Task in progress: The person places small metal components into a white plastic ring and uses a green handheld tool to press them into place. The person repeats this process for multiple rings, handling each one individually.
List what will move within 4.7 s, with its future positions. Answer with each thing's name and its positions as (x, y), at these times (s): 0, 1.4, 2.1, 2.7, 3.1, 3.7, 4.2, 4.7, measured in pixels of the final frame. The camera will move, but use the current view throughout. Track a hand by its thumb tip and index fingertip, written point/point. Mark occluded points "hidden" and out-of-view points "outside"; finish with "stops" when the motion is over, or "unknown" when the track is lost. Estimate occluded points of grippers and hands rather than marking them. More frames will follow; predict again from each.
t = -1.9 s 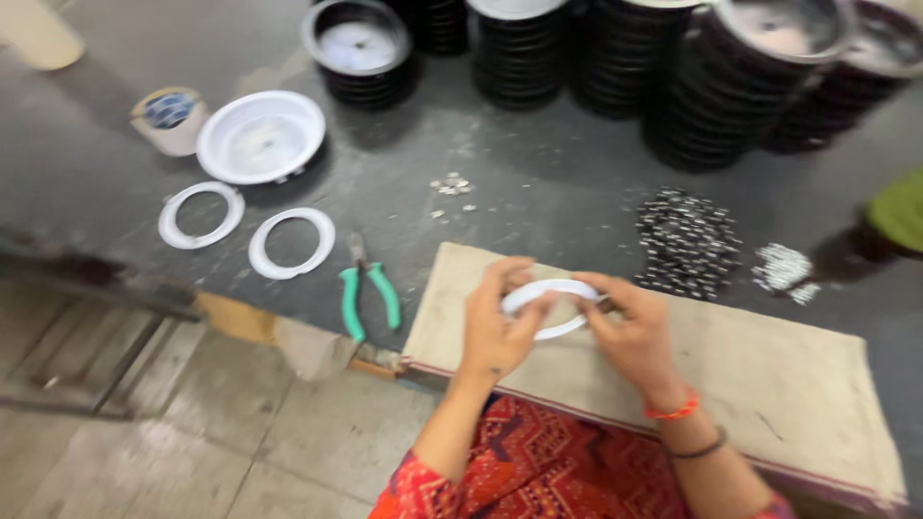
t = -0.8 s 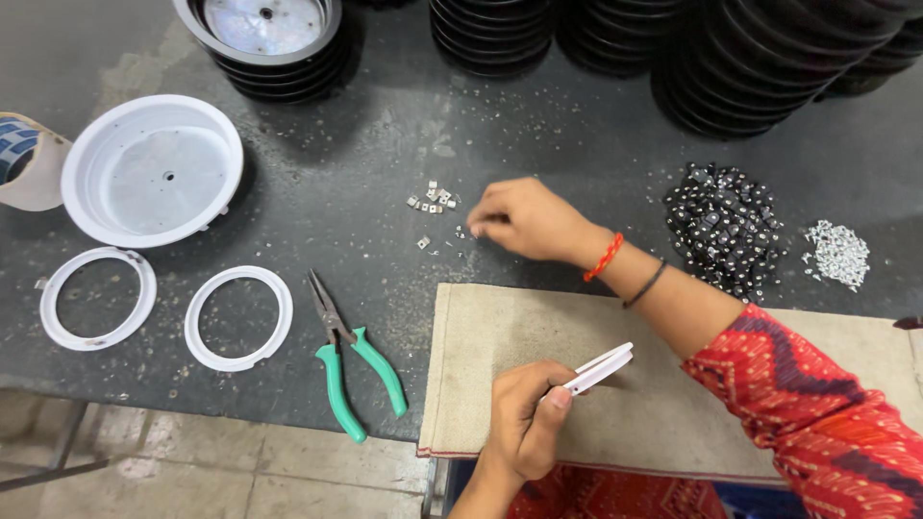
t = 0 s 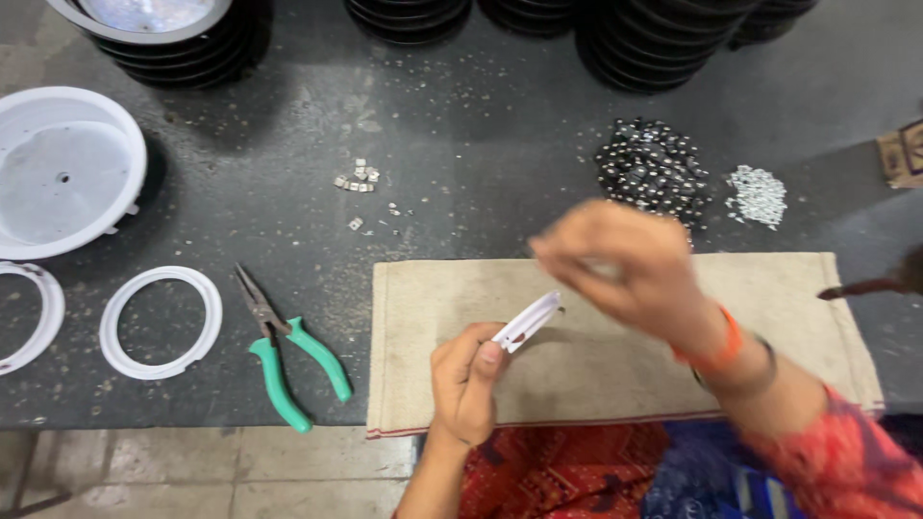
white plastic ring: (525, 323) (585, 365) (588, 363) (592, 364) (590, 364) (588, 367) (610, 377) (608, 368)
small square metal clip: hidden hidden (600, 382) (601, 380) (601, 380) (589, 378) (602, 371) (616, 365)
left hand: (493, 343)/(513, 335) (606, 385)/(591, 348) (605, 392)/(593, 346) (607, 397)/(600, 347) (603, 392)/(598, 347) (602, 391)/(592, 348) (625, 405)/(614, 365) (613, 391)/(611, 358)
right hand: (546, 265)/(546, 253) (636, 391)/(610, 365) (612, 378)/(608, 374) (615, 381)/(620, 372) (613, 385)/(612, 372) (525, 225)/(518, 212) (425, 223)/(418, 217) (437, 214)/(424, 200)

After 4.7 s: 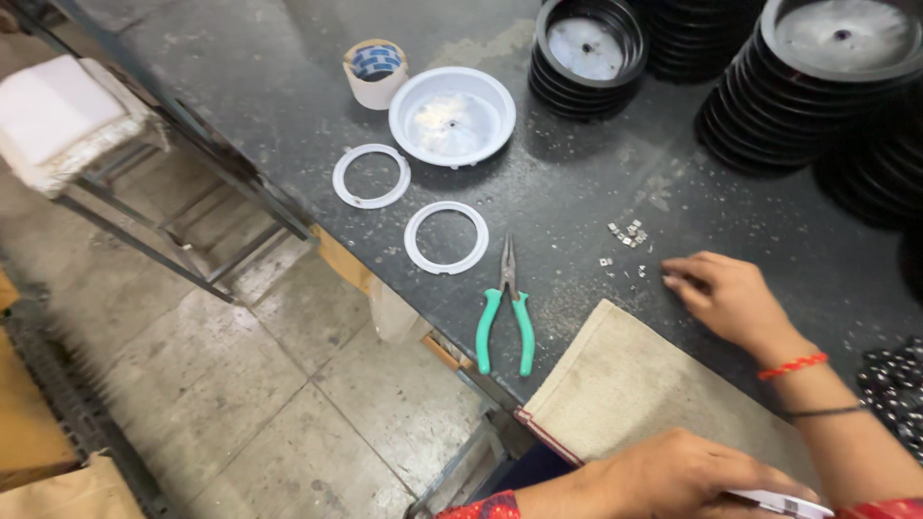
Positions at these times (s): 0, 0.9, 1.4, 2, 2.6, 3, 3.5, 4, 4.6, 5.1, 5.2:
white plastic ring: (779, 503) (763, 471) (777, 471) (770, 466) (776, 467) (775, 463) (785, 467) (776, 460) (770, 458) stops
small square metal clip: (790, 506) (769, 474) hidden hidden (773, 473) (777, 475) hidden hidden hidden hidden hidden
left hand: outside/(789, 497) (771, 498)/(785, 463) (783, 498)/(793, 460) (775, 493)/(788, 458) (778, 493)/(791, 454) (788, 506)/(796, 452) (786, 494)/(793, 454) (786, 500)/(792, 449) (767, 483)/(783, 443) (783, 485)/(786, 447) (781, 485)/(786, 447)
right hand: (671, 284)/(666, 268) (826, 417)/(835, 413) (812, 494)/(827, 477) (822, 503)/(818, 471) (820, 502)/(809, 471) (820, 500)/(812, 471) (816, 502)/(812, 471) (811, 490)/(809, 465) (808, 479)/(811, 463) (824, 492)/(804, 464) (824, 492)/(804, 464)

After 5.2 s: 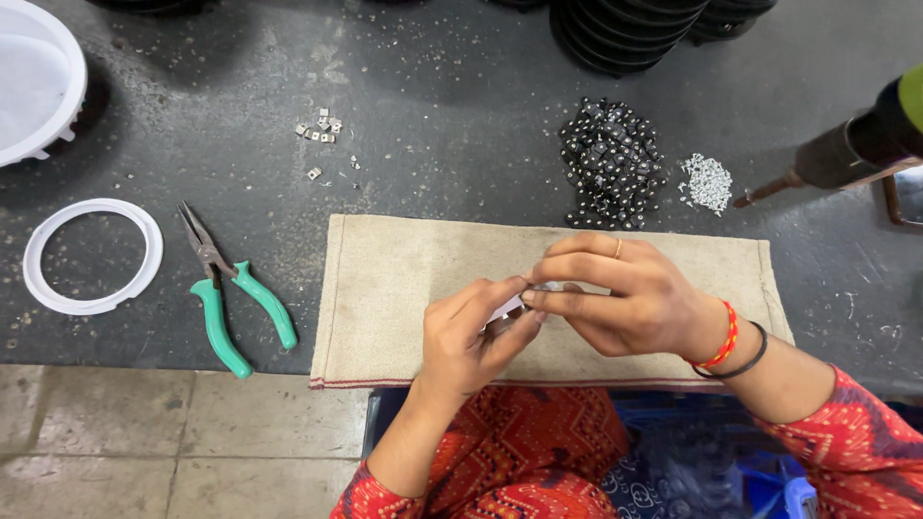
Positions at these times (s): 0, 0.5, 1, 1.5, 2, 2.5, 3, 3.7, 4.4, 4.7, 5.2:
white plastic ring: (515, 301) (514, 304) (523, 299) (525, 298) (525, 298) (524, 298) (525, 306) (262, 302) outside outside outside
green electric screwdriver: (871, 141) (871, 141) (881, 203) (794, 240) (781, 237) (773, 221) (802, 179) hidden hidden hidden (805, 181)
left hand: (538, 311)/(524, 280) (540, 313)/(525, 280) (544, 310)/(529, 278) (548, 311)/(535, 279) (549, 309)/(538, 277) (553, 309)/(539, 278) (556, 312)/(538, 285) (158, 338)/(184, 303) outside outside (30, 295)/outside
right hand: (560, 302)/(534, 293) (573, 294)/(543, 288) outside (740, 237)/(771, 198) (711, 232)/(741, 195) (665, 229)/(708, 187) (635, 224)/(671, 187) (719, 244)/(671, 220) (636, 218)/(608, 223) (636, 236)/(610, 244) (623, 247)/(599, 251)

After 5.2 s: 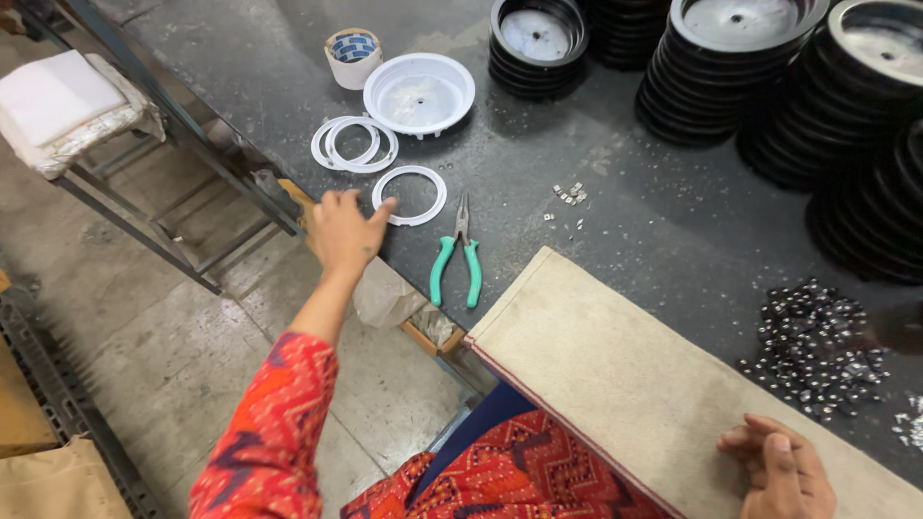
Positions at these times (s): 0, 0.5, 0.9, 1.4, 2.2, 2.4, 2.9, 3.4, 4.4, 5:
white plastic ring: (410, 195) (388, 215) (369, 193) (634, 373) (614, 386) (614, 386) (601, 396) (593, 399) (578, 380) (617, 410)
small square metal clip: (548, 216) (548, 216) (548, 216) (548, 216) (548, 216) (548, 216) (548, 216) (548, 216) hidden (694, 416)
left hand: (387, 207)/(359, 199) (363, 198)/(356, 190) (334, 168)/(328, 163) (623, 314)/(630, 291) (537, 216)/(542, 204) (553, 246)/(554, 220) (598, 359)/(605, 353) (604, 347)/(609, 337) (578, 352)/(571, 336) (643, 400)/(645, 385)
right hand: (780, 437)/(751, 429) (756, 438)/(738, 426) (759, 433)/(741, 420) (724, 441)/(713, 425) (700, 431)/(695, 423) (699, 432)/(697, 422) (637, 405)/(670, 385) (647, 352)/(647, 343) (622, 268)/(626, 260) (691, 437)/(716, 426)

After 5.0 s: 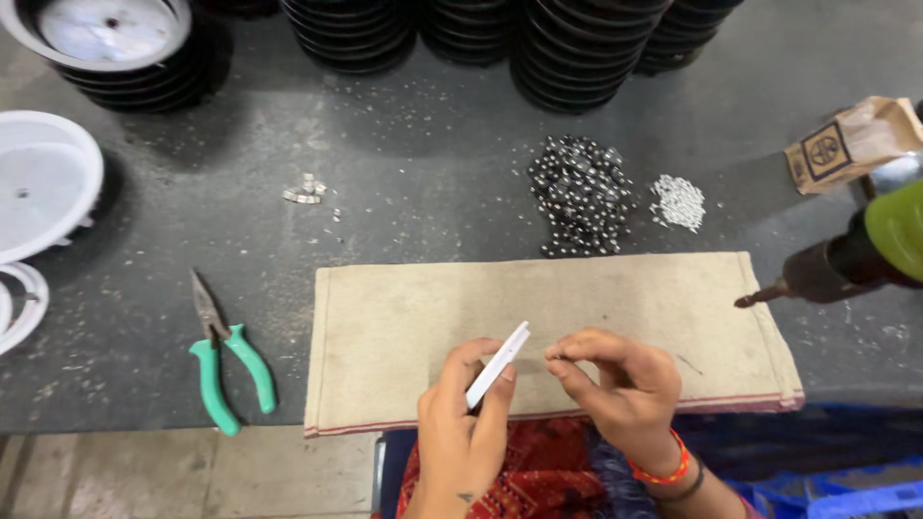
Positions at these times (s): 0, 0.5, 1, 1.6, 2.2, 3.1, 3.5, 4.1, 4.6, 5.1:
white plastic ring: (498, 365) (512, 369) (509, 368) (511, 377) (509, 380) stops
small square metal clip: (552, 356) (538, 349) (528, 355) (528, 364) (528, 369) (524, 378) stops
left hand: (507, 370)/(501, 350) (528, 373)/(519, 348) (521, 371)/(515, 348) (524, 377)/(516, 352) (539, 393)/(519, 352) (539, 396)/(517, 357) stops
right hand: (561, 368)/(573, 348) (541, 361)/(546, 346) (531, 367)/(541, 353) (537, 379)/(536, 356) (548, 393)/(545, 363) (539, 387)/(539, 366) (530, 389)/(541, 369) (530, 390)/(539, 369) (535, 392)/(540, 372) (537, 394)/(539, 372)

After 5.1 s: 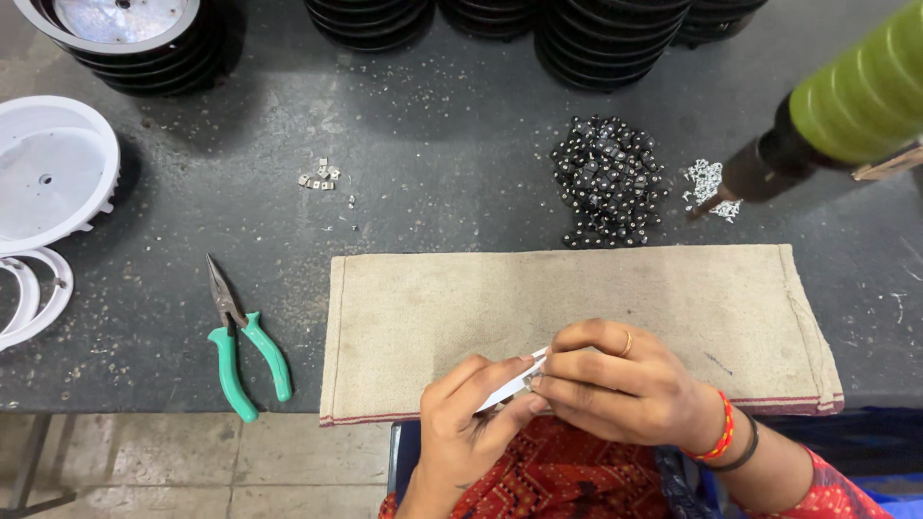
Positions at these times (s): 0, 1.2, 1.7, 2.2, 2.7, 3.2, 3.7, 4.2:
left hand: (544, 401)/(526, 360) (538, 396)/(519, 357) (534, 390)/(521, 361) (539, 393)/(525, 363) (535, 392)/(515, 360) (525, 383)/(509, 352) stops
right hand: (542, 398)/(544, 376) (542, 387)/(533, 367) (542, 389)/(531, 368) (547, 404)/(541, 376) (559, 374)/(542, 352) (541, 380)/(525, 368) (542, 377)/(531, 373) (548, 283)/(535, 271)

